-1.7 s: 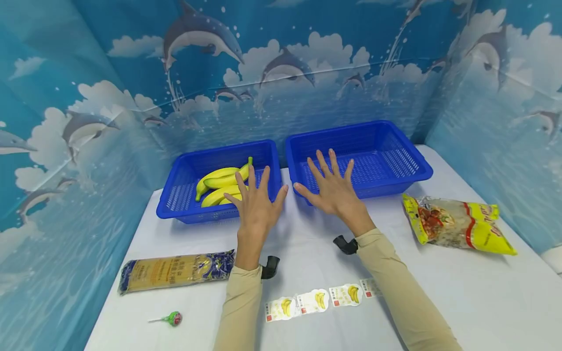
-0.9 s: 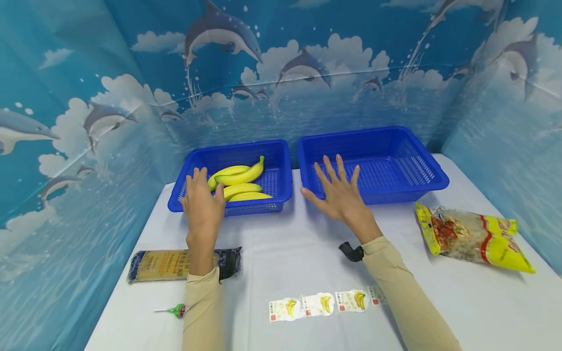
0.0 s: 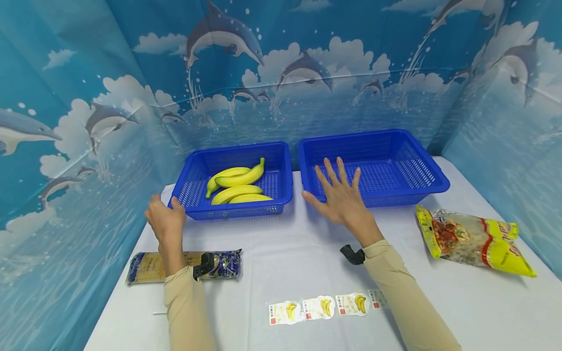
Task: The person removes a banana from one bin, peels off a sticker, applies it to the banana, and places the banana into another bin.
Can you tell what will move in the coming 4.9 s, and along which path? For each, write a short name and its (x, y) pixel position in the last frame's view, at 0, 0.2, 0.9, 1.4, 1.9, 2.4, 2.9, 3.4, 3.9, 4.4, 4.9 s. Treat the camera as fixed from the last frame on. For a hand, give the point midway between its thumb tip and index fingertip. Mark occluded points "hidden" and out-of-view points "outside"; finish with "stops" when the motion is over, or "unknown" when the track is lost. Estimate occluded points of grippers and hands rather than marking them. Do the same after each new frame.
right hand: (319, 179) (319, 178) (318, 178) (314, 177) (306, 172) (284, 166) (260, 159) (255, 160) (258, 160) (260, 158) (263, 160)

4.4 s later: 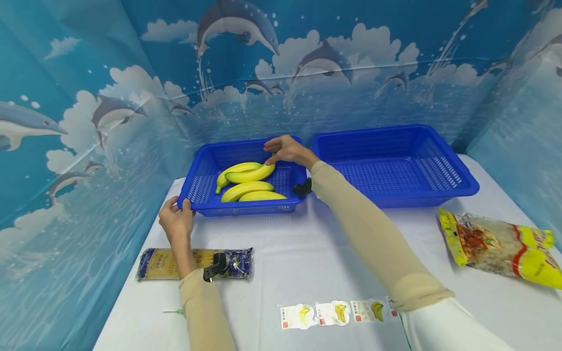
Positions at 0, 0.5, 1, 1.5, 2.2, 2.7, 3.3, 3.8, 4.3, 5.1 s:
yellow banana: (252, 175) (251, 176) (250, 175) (248, 176) (248, 175) (253, 174) (252, 171) (247, 162) (250, 156) (293, 190)
right hand: (273, 154) (275, 157) (277, 166) (278, 168) (277, 174) (281, 175) (275, 172) (270, 162) (277, 156) (327, 184)

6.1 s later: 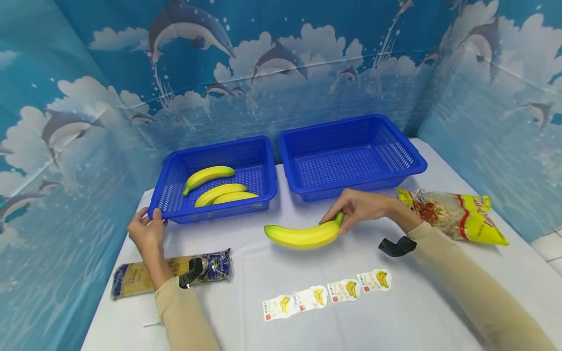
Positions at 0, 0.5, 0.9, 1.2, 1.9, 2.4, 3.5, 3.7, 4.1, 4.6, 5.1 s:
left hand: (158, 210) (158, 210) (159, 210) (157, 209) (164, 186) (292, 204) (357, 278) (357, 280) (351, 286) stops
right hand: (340, 230) (337, 236) (338, 237) (333, 236) (334, 235) (335, 228) (358, 236) (358, 235) (357, 235) (360, 201) (359, 205)

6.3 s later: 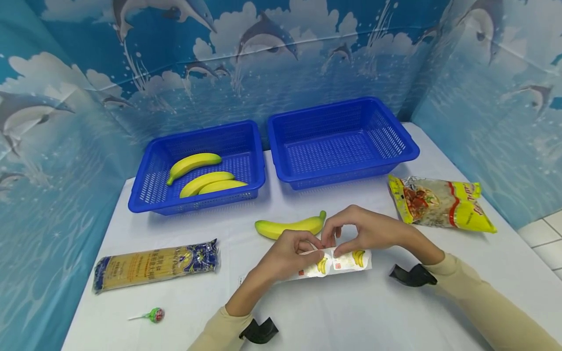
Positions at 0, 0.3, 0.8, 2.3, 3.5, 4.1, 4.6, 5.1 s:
white banana sticker: (351, 260) (346, 252) (343, 254) (346, 260) (329, 235) (313, 234) (296, 225) (291, 226)
strip of banana stickers: (311, 269) (307, 270) (305, 269) (302, 281) (295, 278) stops
left hand: (332, 254) (330, 252) (330, 252) (335, 263) (321, 246) (310, 238) (293, 229) (287, 231)
right hand: (337, 253) (337, 253) (336, 251) (340, 256) (326, 230) (312, 229) (312, 216) (306, 218)

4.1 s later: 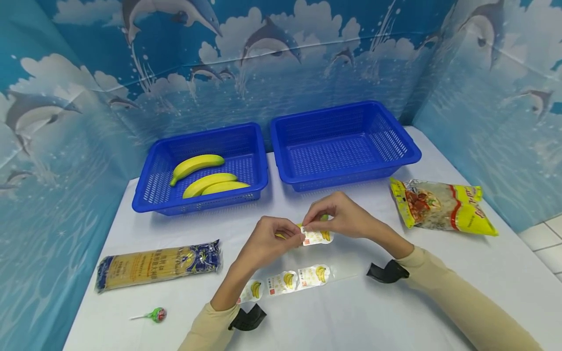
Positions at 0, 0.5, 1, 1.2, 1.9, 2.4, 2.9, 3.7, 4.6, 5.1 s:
white banana sticker: (316, 235) (298, 226) (294, 227) (293, 230) (291, 234) (291, 234) (292, 234) (292, 234) (294, 234) (303, 231)
left hand: (313, 239) (296, 230) (289, 232) (288, 233) (287, 233) (291, 234) (288, 235) (288, 233) (291, 235) (300, 232)
right hand: (314, 230) (315, 217) (308, 219) (308, 222) (304, 230) (304, 236) (306, 237) (308, 236) (310, 236) (320, 232)

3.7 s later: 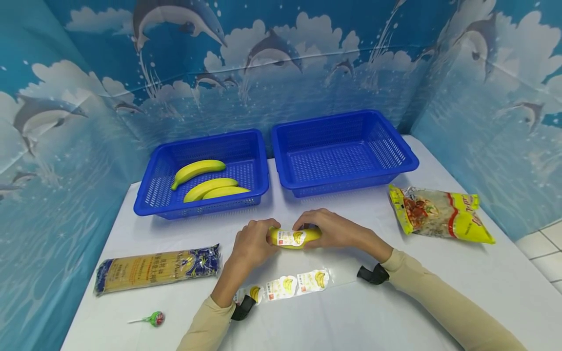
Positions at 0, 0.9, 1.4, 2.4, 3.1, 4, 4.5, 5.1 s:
yellow banana: (292, 237) (293, 237) (299, 235) (302, 237) (311, 240) (324, 234) (322, 216) (317, 168)
white banana sticker: (292, 238) (293, 238) (302, 235) (305, 236) (319, 238) (334, 229) (333, 213) (326, 165)
left hand: (288, 238) (291, 240) (300, 237) (298, 234) (288, 199) (298, 186) stops
right hand: (307, 241) (309, 240) (319, 237) (322, 237) (336, 238) (352, 230) (351, 211) (345, 164)

